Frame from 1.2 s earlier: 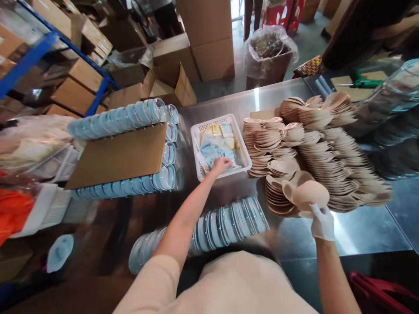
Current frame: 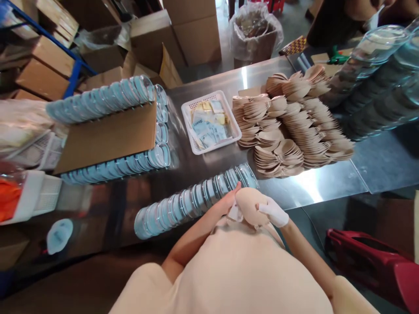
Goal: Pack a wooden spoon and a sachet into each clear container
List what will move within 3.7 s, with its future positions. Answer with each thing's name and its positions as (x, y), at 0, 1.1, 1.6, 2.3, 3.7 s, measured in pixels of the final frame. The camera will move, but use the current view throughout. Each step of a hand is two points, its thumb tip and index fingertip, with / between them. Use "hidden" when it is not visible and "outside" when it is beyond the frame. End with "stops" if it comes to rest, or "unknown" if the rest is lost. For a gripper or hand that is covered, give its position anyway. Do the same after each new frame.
wooden spoon: (252, 208) (254, 177) hidden hidden hidden
round white printed label: hidden hidden hidden (222, 134) (213, 166)
left hand: (246, 185)/(250, 196) (244, 185)/(239, 166) (245, 187)/(239, 168) (224, 153)/(220, 151) (196, 164)/(201, 168)
right hand: (256, 205)/(244, 198) (254, 182)/(253, 169) (250, 177)/(254, 166) (268, 171)/(265, 165) (244, 167)/(242, 160)

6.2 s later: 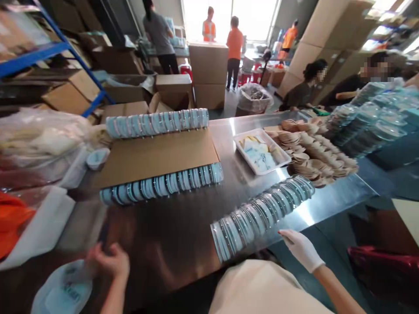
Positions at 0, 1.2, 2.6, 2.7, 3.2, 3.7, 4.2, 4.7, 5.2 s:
row of clear containers: (263, 214) (277, 214) (294, 203) (294, 203) (282, 207) stops
wooden spoon: hidden hidden (327, 174) (321, 184) hidden hidden hidden hidden hidden
wooden spoon: hidden hidden hidden hidden hidden (300, 171) (321, 170) (326, 192) (315, 199)
left hand: (132, 227)/(121, 220) (286, 223)/(273, 202) (315, 180)/(292, 169) unknown

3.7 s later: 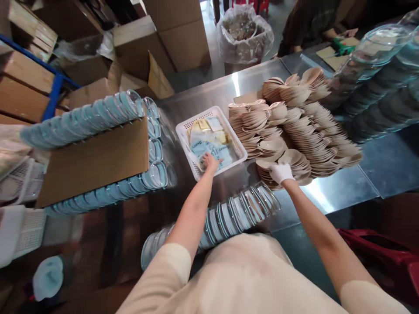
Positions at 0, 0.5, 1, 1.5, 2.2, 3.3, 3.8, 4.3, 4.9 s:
row of clear containers: (212, 227) (212, 227) (212, 227) (212, 227) (209, 225) (201, 238) (206, 227) (209, 222) (208, 222)
wooden spoon: (267, 166) (280, 174) (262, 217) (258, 217) hidden hidden hidden hidden hidden
printed sachet: hidden hidden (250, 195) (237, 205) hidden hidden hidden hidden hidden
wooden spoon: hidden hidden hidden hidden hidden (245, 195) (246, 213) (247, 226) hidden
left hand: (221, 155)/(211, 154) (220, 156)/(213, 154) (242, 190)/(241, 191) (241, 206)/(245, 191) (237, 222)/(236, 190) (237, 188)/(225, 171) (226, 231)/(225, 199) (226, 230)/(225, 211) (225, 230)/(222, 199)
right hand: (271, 170)/(272, 171) (279, 183)/(282, 177) (267, 227)/(265, 205) (258, 211)/(262, 194) (239, 210)/(237, 195) (244, 200)/(249, 190) (225, 216)/(222, 206) (248, 220)/(245, 206) (220, 211)/(217, 204)

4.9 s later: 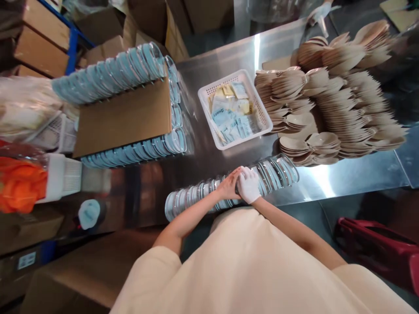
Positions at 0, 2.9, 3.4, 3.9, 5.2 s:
wooden spoon: hidden (264, 185) (265, 183) (266, 212) hidden
right hand: (239, 181)/(237, 174) (280, 209)/(279, 207) (267, 177)/(268, 173) (274, 207)/(258, 198) (248, 187)/(246, 183)

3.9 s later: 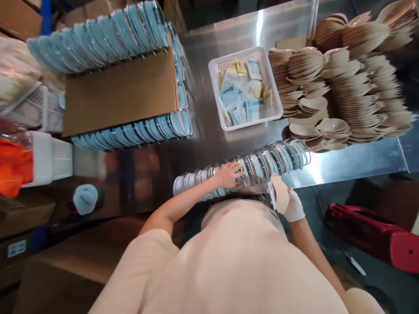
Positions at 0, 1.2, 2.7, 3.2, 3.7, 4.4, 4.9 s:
row of clear containers: (242, 172) (239, 174) (269, 172) stops
wooden spoon: hidden hidden hidden (284, 164) (266, 167) (259, 199) hidden
printed sachet: hidden hidden hidden (267, 150) (261, 174) (248, 217) hidden
left hand: (241, 185)/(243, 177) (243, 188)/(246, 165) (258, 114)/(249, 108) (267, 146)/(264, 147) unknown
right hand: (290, 188)/(271, 182) (260, 171)/(258, 167) unknown

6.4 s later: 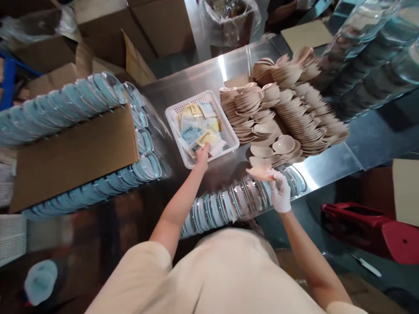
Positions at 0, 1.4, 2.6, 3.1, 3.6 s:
wooden spoon: hidden hidden hidden (260, 148) (238, 193)
left hand: (210, 143)/(212, 148) (211, 221)/(215, 217) (217, 217)/(219, 210) (220, 175)/(216, 171) (212, 147)/(209, 150)

